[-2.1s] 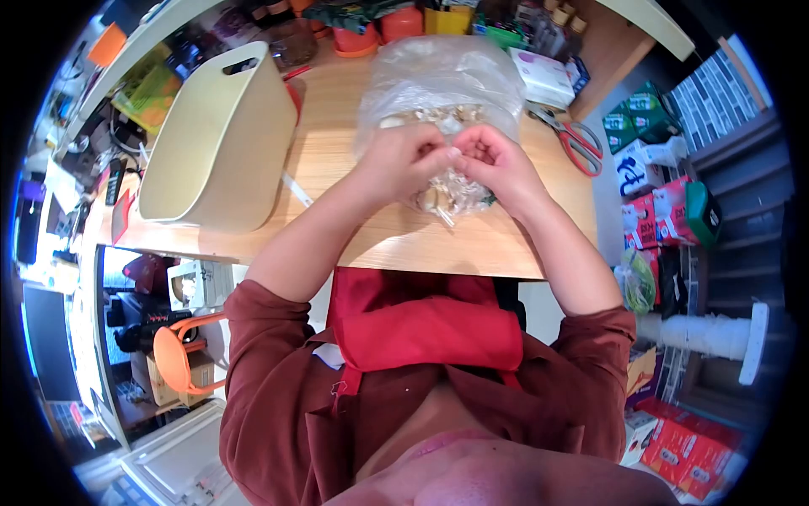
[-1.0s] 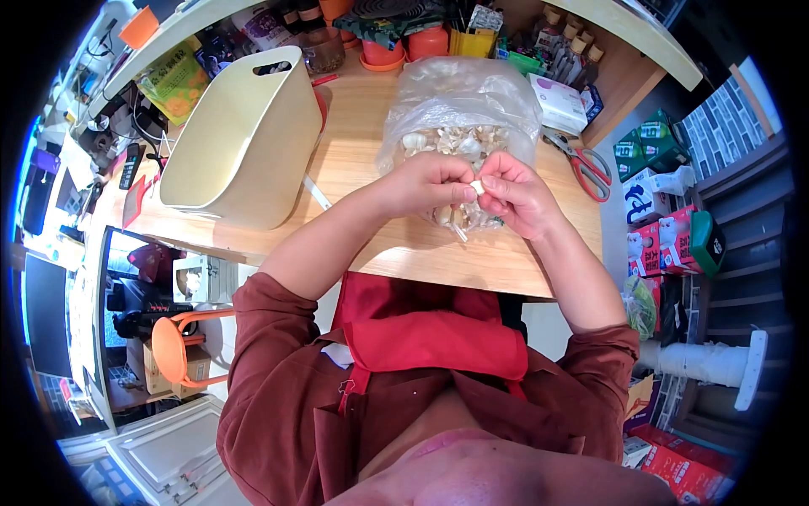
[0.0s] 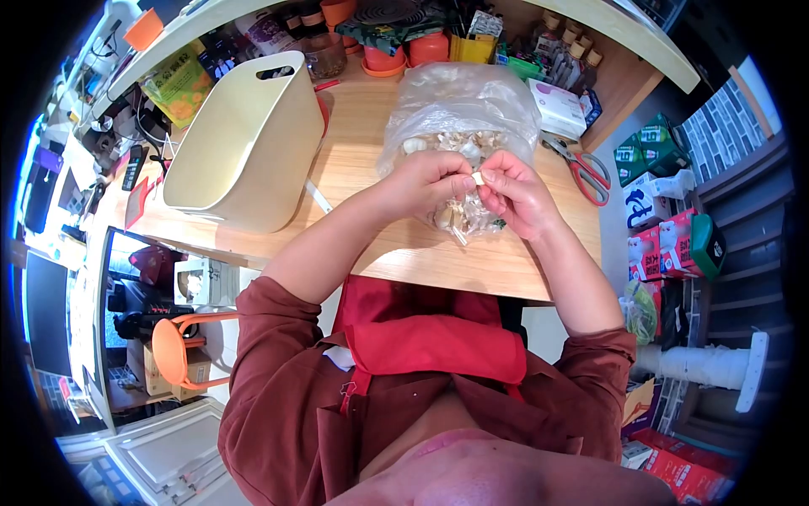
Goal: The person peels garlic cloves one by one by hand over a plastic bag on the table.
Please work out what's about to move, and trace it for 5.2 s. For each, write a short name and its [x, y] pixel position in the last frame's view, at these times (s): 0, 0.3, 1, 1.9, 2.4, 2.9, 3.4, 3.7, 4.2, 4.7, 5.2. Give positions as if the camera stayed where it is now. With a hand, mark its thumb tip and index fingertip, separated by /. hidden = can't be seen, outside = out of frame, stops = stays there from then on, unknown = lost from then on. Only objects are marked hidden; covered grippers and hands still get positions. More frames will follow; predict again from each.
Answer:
small pale garlic clove: [478, 178] [479, 179] [477, 188] [481, 185] [476, 168] [485, 162] [493, 183] [502, 170] hidden hidden hidden
small pale garlic clove: hidden hidden hidden hidden hidden hidden [454, 161] [463, 163] [471, 172] [464, 159] [469, 172]
left hand: [468, 183]/[467, 189] [467, 183]/[471, 187] [461, 191]/[460, 192] [469, 185]/[468, 180] [468, 175]/[462, 174] [455, 168]/[451, 166] [451, 172]/[472, 150] [459, 175]/[469, 159] [463, 177]/[469, 165] [455, 162]/[463, 155] [469, 180]/[470, 169]
right hand: [489, 171]/[488, 173] [491, 170]/[489, 172] [488, 178]/[483, 178] [492, 178]/[483, 172] [475, 178]/[470, 170] [495, 159]/[484, 153] [500, 173]/[487, 165] [488, 172]/[482, 166] [475, 178]/[477, 183] [478, 173]/[474, 163] [475, 177]/[473, 184]

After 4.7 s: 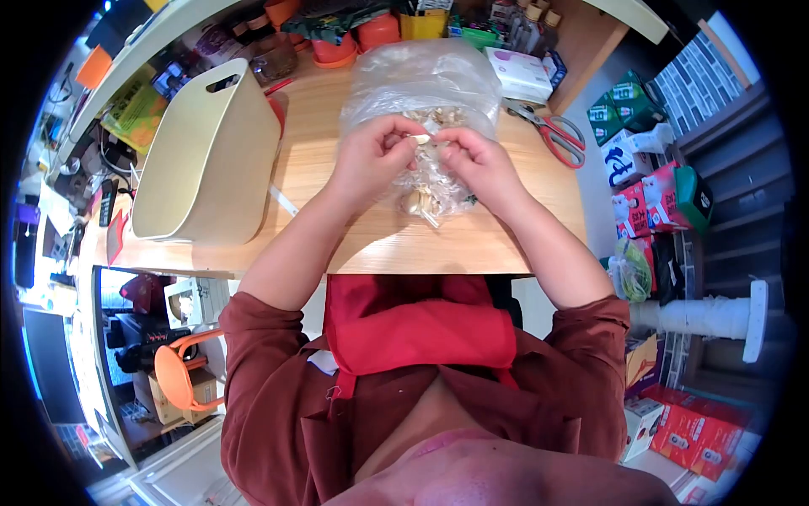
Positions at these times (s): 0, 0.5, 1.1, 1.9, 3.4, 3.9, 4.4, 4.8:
small pale garlic clove: [422, 139] [429, 152] [432, 156] [441, 159] [436, 149] [438, 150] [434, 150] [431, 151]
left hand: [413, 144]/[421, 135] [430, 160]/[430, 149] [432, 161]/[427, 168] [437, 166]/[430, 170] [433, 166]/[427, 160] [427, 155]/[431, 152] [425, 154]/[427, 150] [423, 154]/[421, 151]
right hand: [440, 151]/[435, 142] [436, 156]/[436, 163] [438, 157]/[438, 172] [451, 144]/[442, 167] [444, 149]/[442, 167] [448, 145]/[442, 161] [446, 146]/[439, 160] unknown

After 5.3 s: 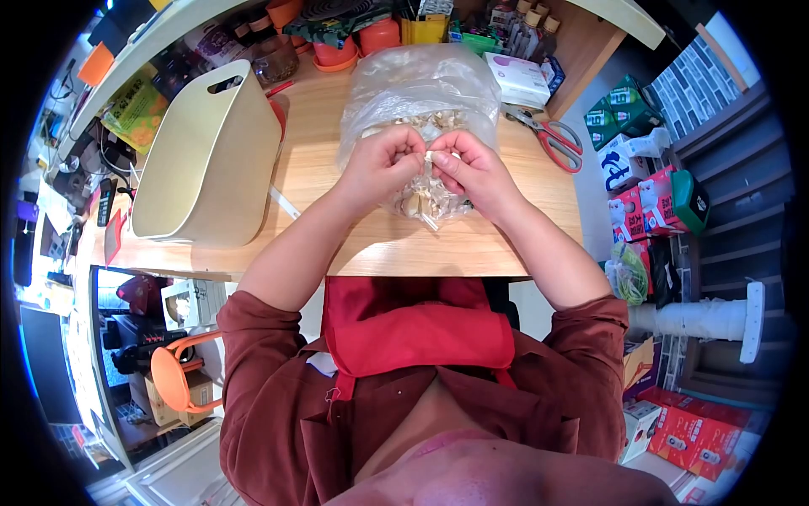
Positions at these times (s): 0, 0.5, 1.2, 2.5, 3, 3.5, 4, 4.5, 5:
left hand: [418, 159]/[418, 157] [405, 144]/[418, 138] [429, 163]/[434, 145] [430, 164]/[422, 182] [430, 167]/[428, 181] [427, 160]/[426, 156] [424, 158]/[418, 156] stops
right hand: [438, 153]/[432, 153] [447, 146]/[439, 146] [443, 148]/[434, 140] [435, 171]/[439, 175] [447, 161]/[445, 172] [440, 158]/[443, 167] [444, 152]/[438, 162] [441, 151]/[432, 164] [440, 153]/[431, 165]

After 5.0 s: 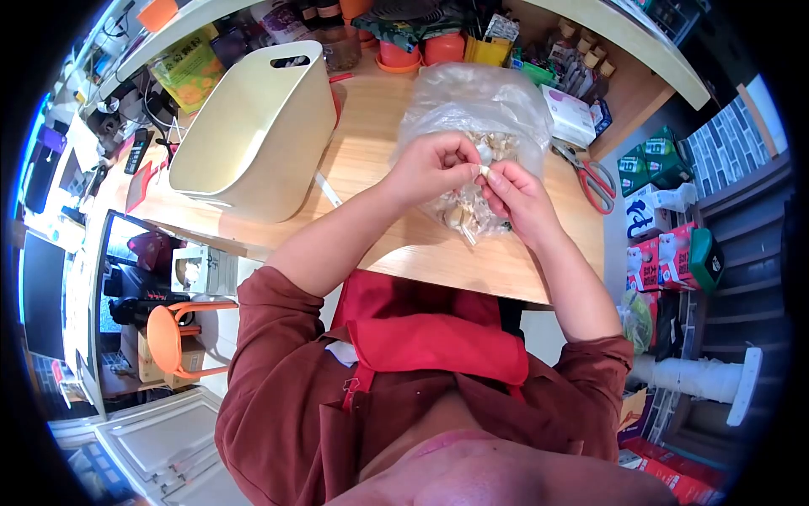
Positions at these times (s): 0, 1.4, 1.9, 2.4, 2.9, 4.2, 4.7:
small pale garlic clove: [484, 171] [505, 163] [496, 168] [488, 178] [493, 173] stops
left hand: [477, 169]/[476, 166] [464, 154]/[465, 151] [469, 160]/[473, 152] [480, 176]/[479, 167] [475, 164]/[472, 157] [478, 172]/[481, 164] [475, 173]/[482, 165]
right hand: [493, 173]/[482, 183] [503, 169]/[497, 166] [508, 165]/[499, 167] [496, 174]/[492, 175] [493, 181]/[486, 173] [501, 172]/[483, 160] [501, 172]/[480, 160]

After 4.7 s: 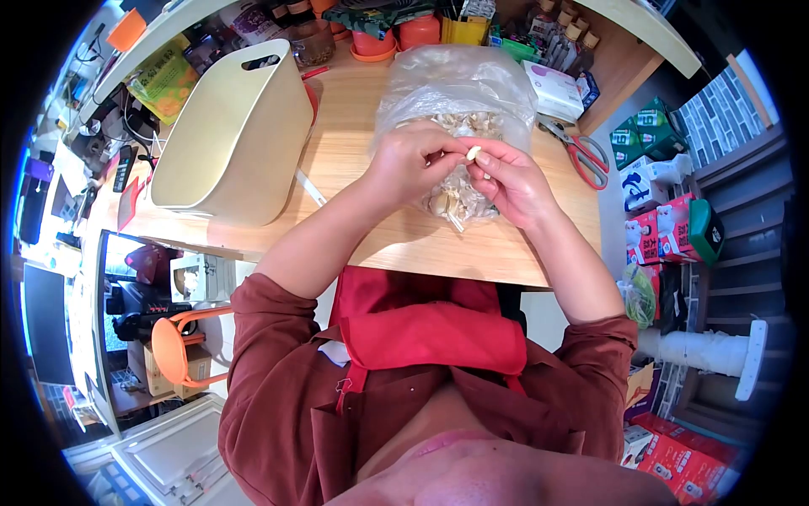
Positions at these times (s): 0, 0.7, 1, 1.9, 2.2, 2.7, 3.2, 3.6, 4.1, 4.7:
small pale garlic clove: [487, 170] [485, 162] [485, 159] [491, 157] [500, 172] [502, 184] hidden hidden hidden hidden
small pale garlic clove: [473, 153] [468, 154] [470, 154] [477, 150] [491, 163] [493, 178] hidden hidden hidden hidden
partial garlic bulb with stem: [445, 206] [445, 206] [445, 206] [445, 206] [445, 206] [447, 210] [450, 151] [460, 154] stops
left hand: [456, 157]/[462, 148] [455, 157]/[455, 152] [458, 158]/[456, 152] [442, 143]/[441, 139] [447, 154]/[453, 142] [449, 204]/[456, 194] [445, 138]/[443, 146] [452, 141]/[453, 147] [458, 147]/[461, 135] [455, 144]/[463, 135]
right hand: [484, 154]/[461, 143] [475, 158]/[457, 144] [472, 159]/[460, 145] [477, 160]/[470, 138] [496, 154]/[486, 144] [490, 160]/[478, 149] [489, 153]/[482, 157] [461, 162]/[458, 159] [467, 167]/[463, 169] [484, 158]/[487, 162]

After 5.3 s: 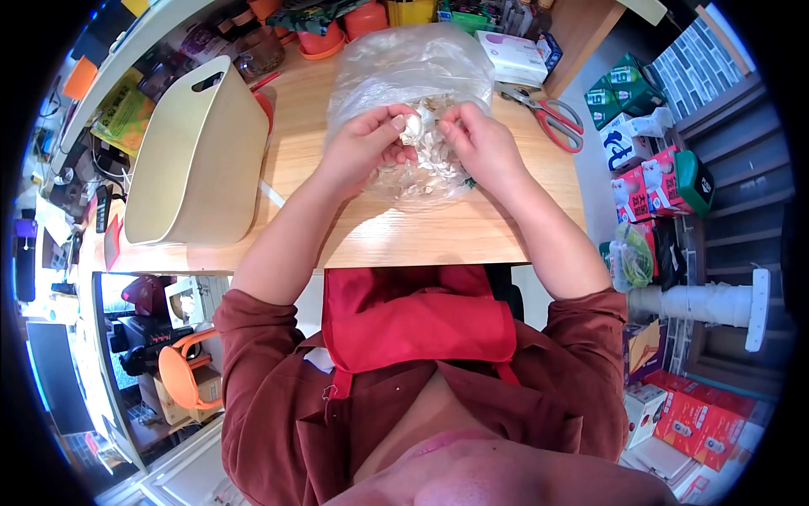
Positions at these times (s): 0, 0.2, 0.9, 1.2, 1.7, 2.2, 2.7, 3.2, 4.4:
partial garlic bulb with stem: [412, 129] [419, 132] [416, 146] [419, 157] [413, 143] [426, 127] [420, 133] [421, 136] [418, 140]
left hand: [403, 122]/[415, 120] [413, 129]/[421, 125] [413, 127]/[415, 132] [415, 134]/[414, 135] [408, 118]/[410, 132] [416, 150]/[412, 148] [408, 134]/[412, 133] stops
right hand: [441, 127]/[452, 123] [415, 147]/[433, 145] [417, 141]/[431, 161] [422, 142]/[429, 166] [435, 121]/[433, 145] [432, 135]/[416, 120] [425, 142]/[415, 116] [427, 147]/[414, 119] [426, 153]/[410, 123]

